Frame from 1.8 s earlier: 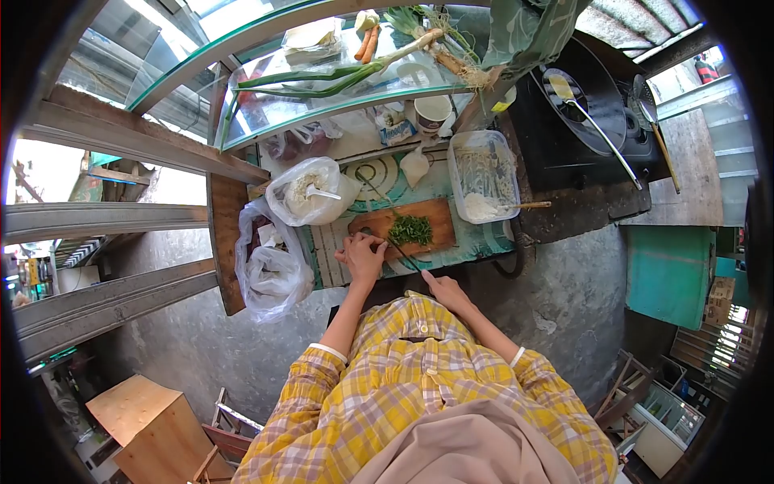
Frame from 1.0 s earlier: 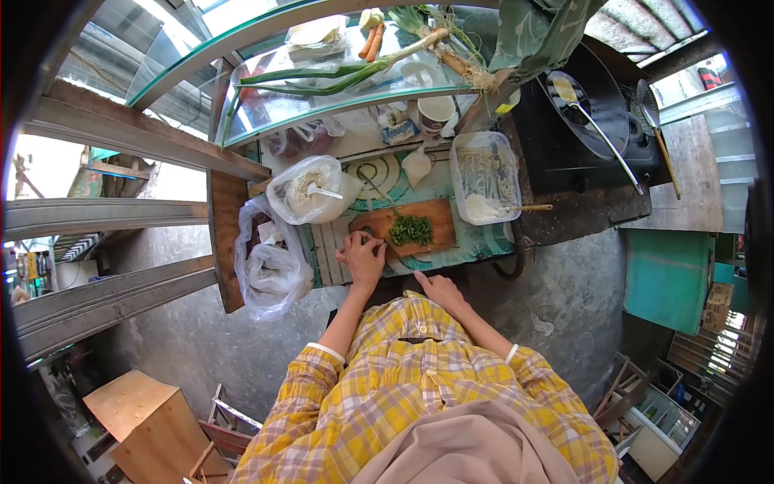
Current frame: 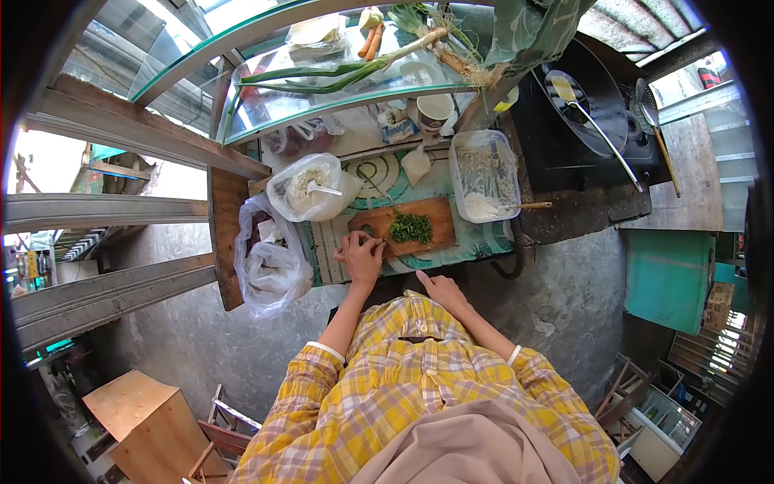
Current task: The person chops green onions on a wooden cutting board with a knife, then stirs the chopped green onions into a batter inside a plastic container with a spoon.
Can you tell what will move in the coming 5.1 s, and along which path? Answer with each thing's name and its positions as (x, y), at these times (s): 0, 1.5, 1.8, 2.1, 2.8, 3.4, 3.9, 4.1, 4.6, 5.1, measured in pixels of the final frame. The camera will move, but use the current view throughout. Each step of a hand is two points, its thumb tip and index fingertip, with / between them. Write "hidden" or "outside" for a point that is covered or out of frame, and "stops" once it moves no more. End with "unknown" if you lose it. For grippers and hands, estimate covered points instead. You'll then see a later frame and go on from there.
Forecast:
kitchen knife: (405, 261) (402, 260) (409, 254) (405, 259) (405, 259) (427, 241) (447, 252) (457, 252) (443, 254) (434, 265)
wooden cutting board: (404, 227) (404, 227) (404, 227) (404, 227) (404, 227) (404, 227) (404, 227) (404, 227) (401, 231) (392, 241)
left hand: (382, 246)/(379, 244) (382, 249)/(380, 248) (383, 248)/(380, 247) (381, 249)/(379, 247) (382, 249)/(379, 248) (407, 240)/(400, 233) (413, 226)/(410, 219) (394, 226)/(389, 216) (365, 245)/(345, 229) (354, 264)/(346, 248)
right hand: (419, 272)/(428, 292) (415, 269)/(427, 288) (423, 265)/(439, 292) (419, 270)/(431, 294) (421, 271)/(433, 290) (441, 264)/(449, 269) (463, 274)/(469, 282) (470, 270)/(466, 282) (455, 272)/(455, 278) (447, 282)/(452, 280)

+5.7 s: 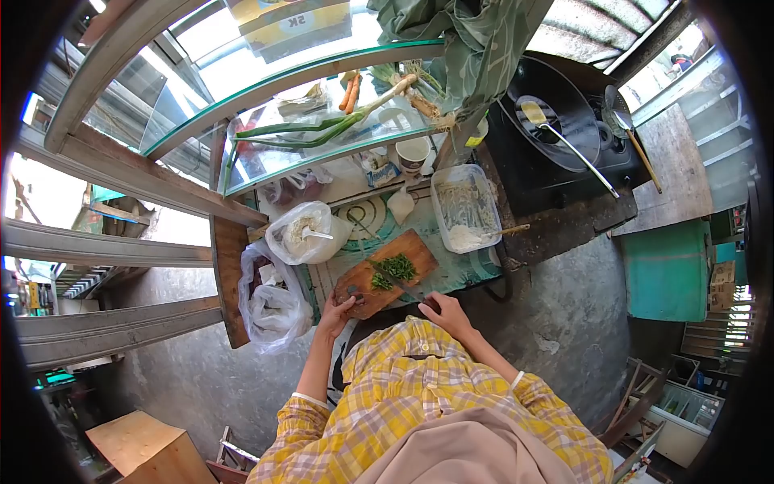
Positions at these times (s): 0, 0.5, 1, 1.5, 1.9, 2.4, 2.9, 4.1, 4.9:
kitchen knife: (411, 292) (418, 261) (422, 263) (418, 263) (403, 284) (412, 270) (452, 241) (468, 241) (412, 259)
wooden cutting board: (386, 273) (382, 276) (381, 276) (379, 274) (380, 270) (427, 241) (465, 238) (458, 253) (465, 254)
chopped green onions: (392, 271) (389, 273) (388, 273) (388, 271) (389, 267) (431, 235) (459, 229) (477, 218) (477, 218)
left hand: (353, 299)/(346, 284) (357, 294)/(336, 286) (348, 290)/(332, 285) (338, 286)/(332, 279) (334, 294)/(327, 284) (373, 266)/(359, 253) (419, 255)/(402, 242) (349, 282)/(335, 265) (353, 271)/(344, 267)
right hand: (422, 307)/(431, 304) (428, 285)/(433, 284) (433, 288)/(438, 288) (427, 291)/(435, 292) (425, 305)/(429, 301) (432, 296)/(435, 294) (462, 271)/(459, 274) (479, 267)/(480, 264) (481, 256)/(477, 262)

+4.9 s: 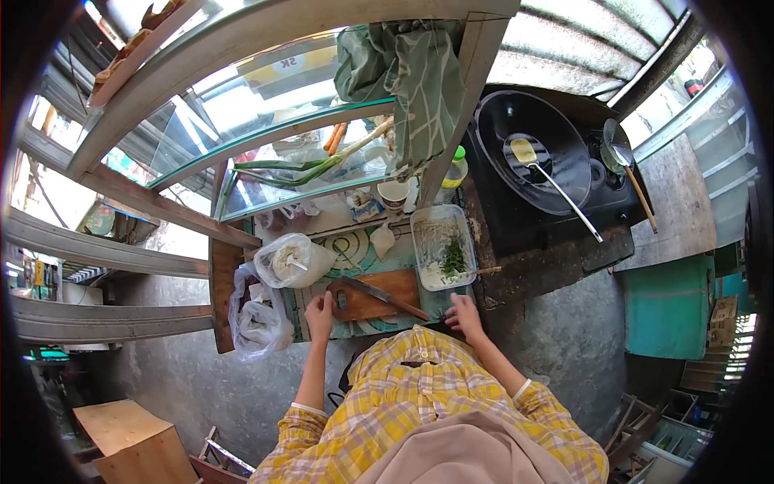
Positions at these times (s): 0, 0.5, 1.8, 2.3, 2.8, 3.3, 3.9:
chopped green onions: (453, 257) (453, 257) (374, 256) (372, 236) (380, 257) (391, 258) (390, 254)
clear plastic container of batter: (443, 247) (443, 247) (361, 265) (362, 249) (368, 255) stops
gold-colored spoon: (476, 272) (476, 272) (416, 270) (399, 274) (407, 272) (409, 260) (412, 277)
left hand: (332, 298)/(325, 292) (395, 317)/(400, 300) (324, 273)/(304, 249) (329, 259)/(301, 240) (342, 264)/(309, 241) (351, 269)/(314, 244) (351, 272)/(312, 245)
right hand: (452, 295)/(450, 299) (471, 282)/(462, 289) (427, 270)/(428, 262) (420, 296)/(410, 288) (422, 294)/(416, 285) (424, 290)/(417, 282) (424, 300)/(421, 293)

